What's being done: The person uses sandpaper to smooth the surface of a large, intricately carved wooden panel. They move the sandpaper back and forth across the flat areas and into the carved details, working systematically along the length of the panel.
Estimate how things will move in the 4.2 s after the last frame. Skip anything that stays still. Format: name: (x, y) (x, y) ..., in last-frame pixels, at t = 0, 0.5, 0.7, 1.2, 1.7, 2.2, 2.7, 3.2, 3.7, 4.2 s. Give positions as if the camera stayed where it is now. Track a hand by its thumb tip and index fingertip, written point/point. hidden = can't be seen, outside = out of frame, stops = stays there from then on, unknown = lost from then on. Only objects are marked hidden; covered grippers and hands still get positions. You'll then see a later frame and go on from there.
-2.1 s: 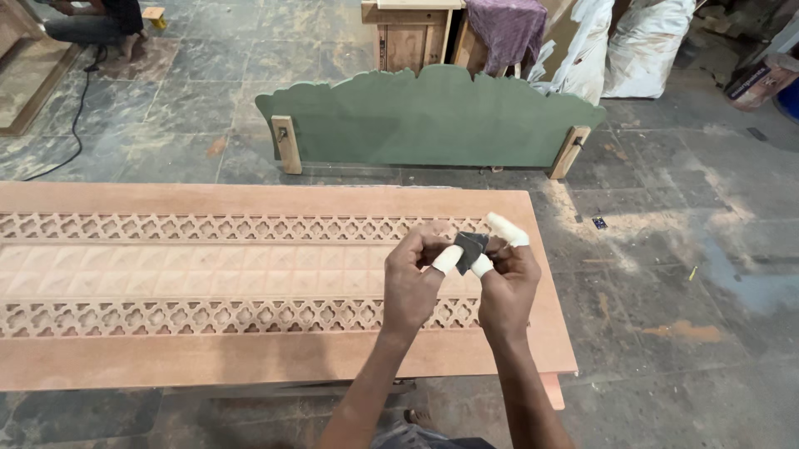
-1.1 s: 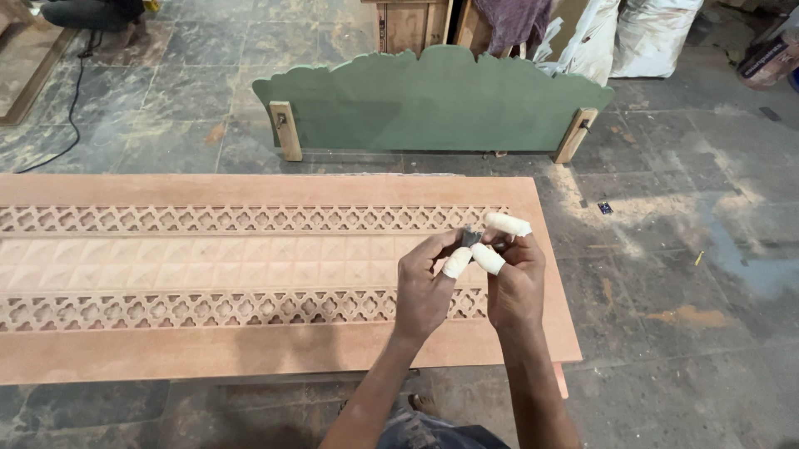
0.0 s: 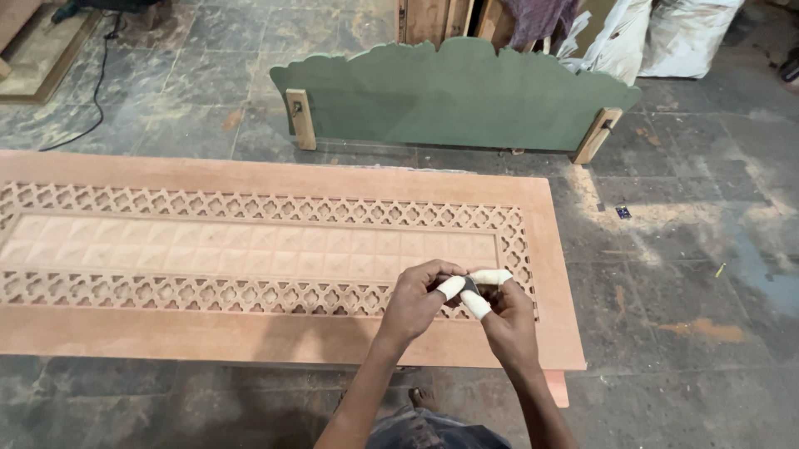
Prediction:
small folded piece of dark sandpaper: (469, 286) (475, 315) (470, 332) (435, 311) (404, 301) (409, 303) (419, 301) (422, 307) (419, 305) (406, 298)
left hand: (453, 285)/(465, 274) (467, 314)/(475, 306) (458, 333)/(469, 327) (401, 322)/(400, 306) (385, 297)/(372, 281) (388, 294)/(376, 280) (393, 296)/(378, 277) (397, 297)/(380, 278) (405, 315)/(387, 288) (395, 294)/(400, 284)
right hand: (468, 296)/(470, 279) (480, 327)/(472, 317) (475, 342)/(467, 339) (448, 322)/(436, 315) (410, 310)/(413, 309) (411, 309)/(413, 306) (422, 309)/(416, 306) (422, 315)/(420, 313) (424, 312)/(426, 313) (412, 300)/(406, 293)

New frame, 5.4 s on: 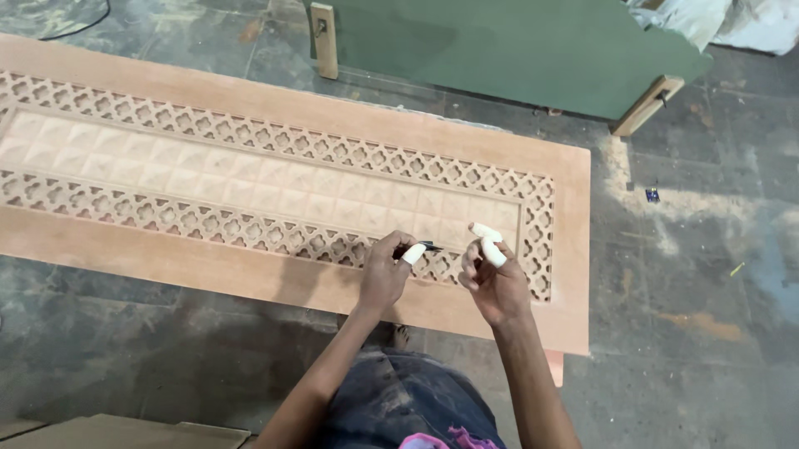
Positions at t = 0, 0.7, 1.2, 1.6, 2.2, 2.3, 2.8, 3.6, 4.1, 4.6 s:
small folded piece of dark sandpaper: (426, 247) (438, 290) (413, 290) (405, 252) (399, 256) (402, 260) (406, 258) (384, 254) (387, 252) (379, 257)
left hand: (416, 253)/(416, 248) (426, 293)/(436, 285) (398, 295)/(404, 281) (375, 236)/(367, 215) (386, 248)/(378, 223) (384, 250)/(377, 222) (385, 248)/(376, 217) (365, 234)/(354, 209) stops
right hand: (490, 245)/(474, 230) (442, 298)/(435, 291) (417, 299)/(414, 297) (408, 256)/(407, 257) (405, 264)/(405, 258) (412, 275)/(409, 267) (413, 272)/(410, 267) (383, 257)/(386, 255) (383, 260)/(388, 260) (385, 264)/(384, 260)

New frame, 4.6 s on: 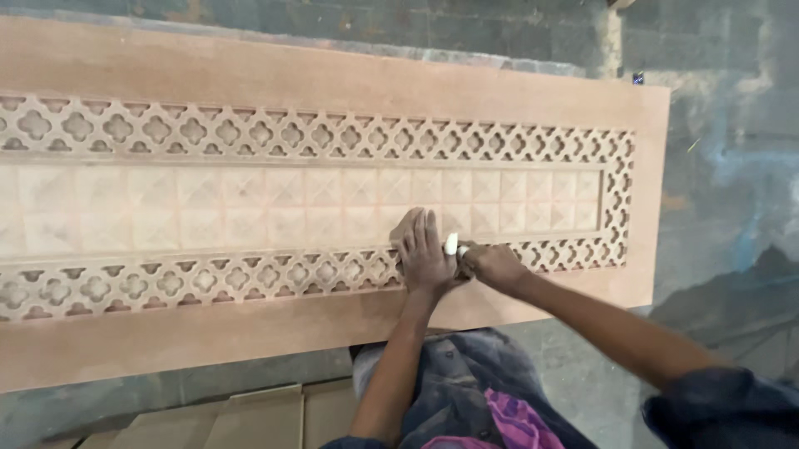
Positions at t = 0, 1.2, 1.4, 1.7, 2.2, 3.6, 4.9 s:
small folded piece of dark sandpaper: (461, 254) (452, 249) (450, 249) (473, 238) (435, 243) (436, 253) (429, 247)
left hand: (454, 239)/(430, 211) (450, 242)/(431, 212) (438, 236)/(425, 210) (406, 240)/(393, 209) (408, 242)/(390, 214) stops
right hand: (471, 263)/(467, 257) (464, 264)/(464, 256) (453, 255)/(453, 247) (483, 238)/(472, 234) (442, 251)/(442, 246) (447, 261)/(443, 258) (441, 260)/(436, 253)

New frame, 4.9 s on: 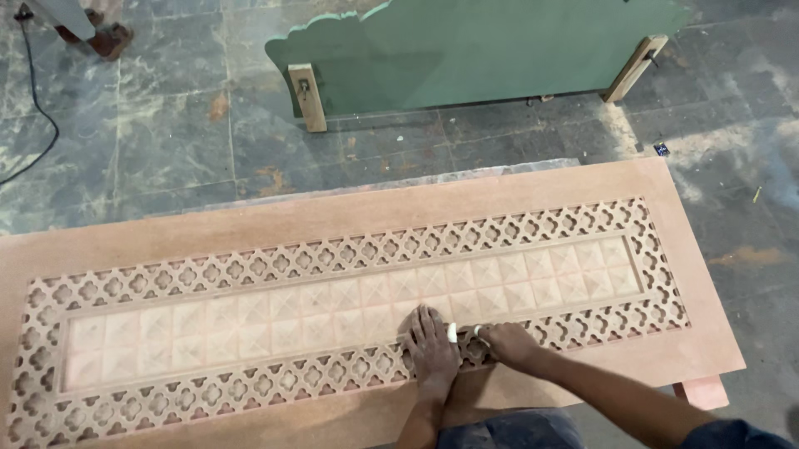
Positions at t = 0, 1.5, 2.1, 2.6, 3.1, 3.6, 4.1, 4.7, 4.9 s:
small folded piece of dark sandpaper: (474, 333) (460, 338) (467, 328) (467, 338) (472, 329) (439, 338) (445, 339) (452, 338) (445, 348)
left hand: (451, 330)/(431, 310) (434, 339)/(417, 319) (441, 342)/(420, 318) (441, 343)/(422, 320) (436, 346)/(416, 321) (411, 346)/(392, 326) (427, 350)/(400, 325) (429, 346)/(401, 326) (428, 354)/(403, 328)
right hand: (488, 344)/(482, 337) (466, 348)/(463, 341) (465, 337)/(466, 340) (476, 355)/(470, 345) (484, 339)/(475, 333) (441, 346)/(441, 342) (452, 347)/(447, 342) (450, 344)/(451, 343) (460, 358)/(455, 348)

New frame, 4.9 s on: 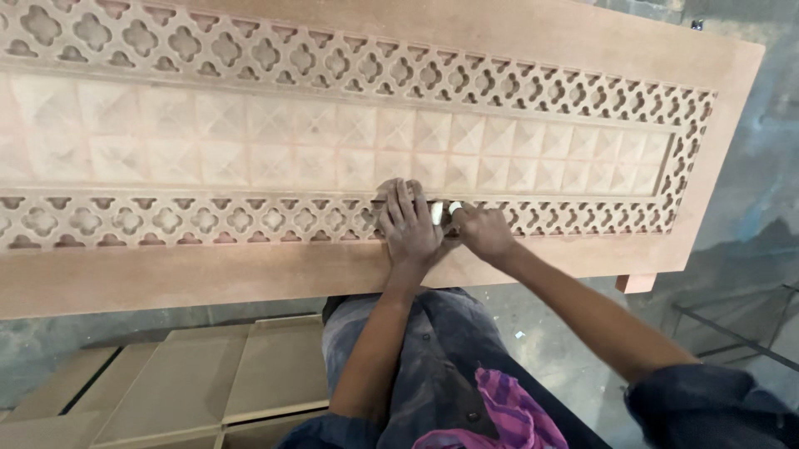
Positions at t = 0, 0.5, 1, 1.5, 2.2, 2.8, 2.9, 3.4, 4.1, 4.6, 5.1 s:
small folded piece of dark sandpaper: (451, 210) (458, 204) (439, 197) (442, 196) (445, 201) (411, 206) (411, 198) stops
left hand: (435, 215)/(415, 181) (419, 216)/(405, 181) (403, 208)/(381, 177) (404, 202)/(383, 173) (406, 201)/(381, 173) (377, 212)/(356, 175) (377, 205)/(356, 170) (381, 205)/(357, 168) (383, 192)/(352, 167) (382, 197)/(352, 170) (379, 200)/(353, 168)
right hand: (465, 223)/(462, 213) (464, 209)/(457, 207) (433, 201)/(435, 205) (432, 206)/(430, 204) (441, 206)/(436, 208) (413, 209)/(414, 200) (408, 205)/(411, 198) (412, 202)/(413, 198) (415, 202)/(417, 197) (413, 213)/(411, 203) (408, 209)/(407, 205)

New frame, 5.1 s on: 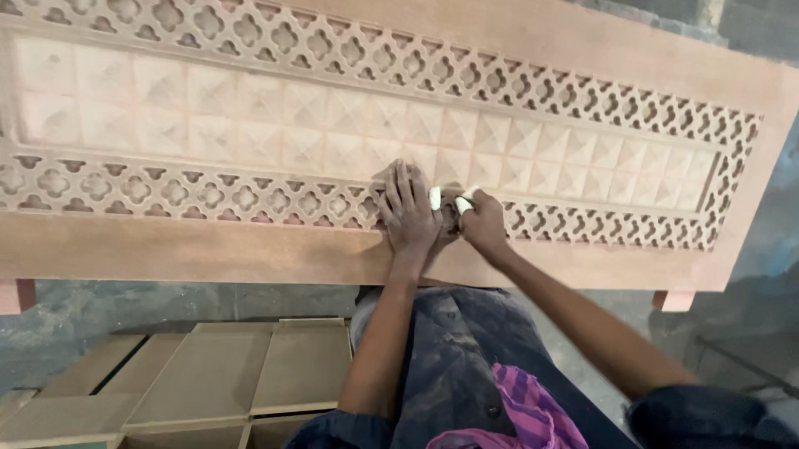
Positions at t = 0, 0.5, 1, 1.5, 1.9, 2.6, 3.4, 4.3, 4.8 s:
small folded piece of dark sandpaper: (463, 197) (467, 193) (500, 239) (493, 219) (443, 190) (441, 197) (446, 195) (446, 193) (417, 193)
left hand: (432, 197)/(412, 165) (431, 190)/(411, 163) (447, 217)/(452, 188) (449, 219)/(446, 198) (407, 205)/(401, 196) (426, 200)/(398, 177) (396, 214)/(381, 178) (385, 198)/(376, 169) (384, 195)/(377, 171)
right hand: (457, 209)/(456, 205) (471, 197)/(466, 201) (505, 247)/(497, 239) (498, 228)/(487, 221) (448, 202)/(437, 196) (458, 208)/(446, 199) (449, 207)/(448, 200) (452, 198)/(448, 194) (419, 199)/(417, 200)

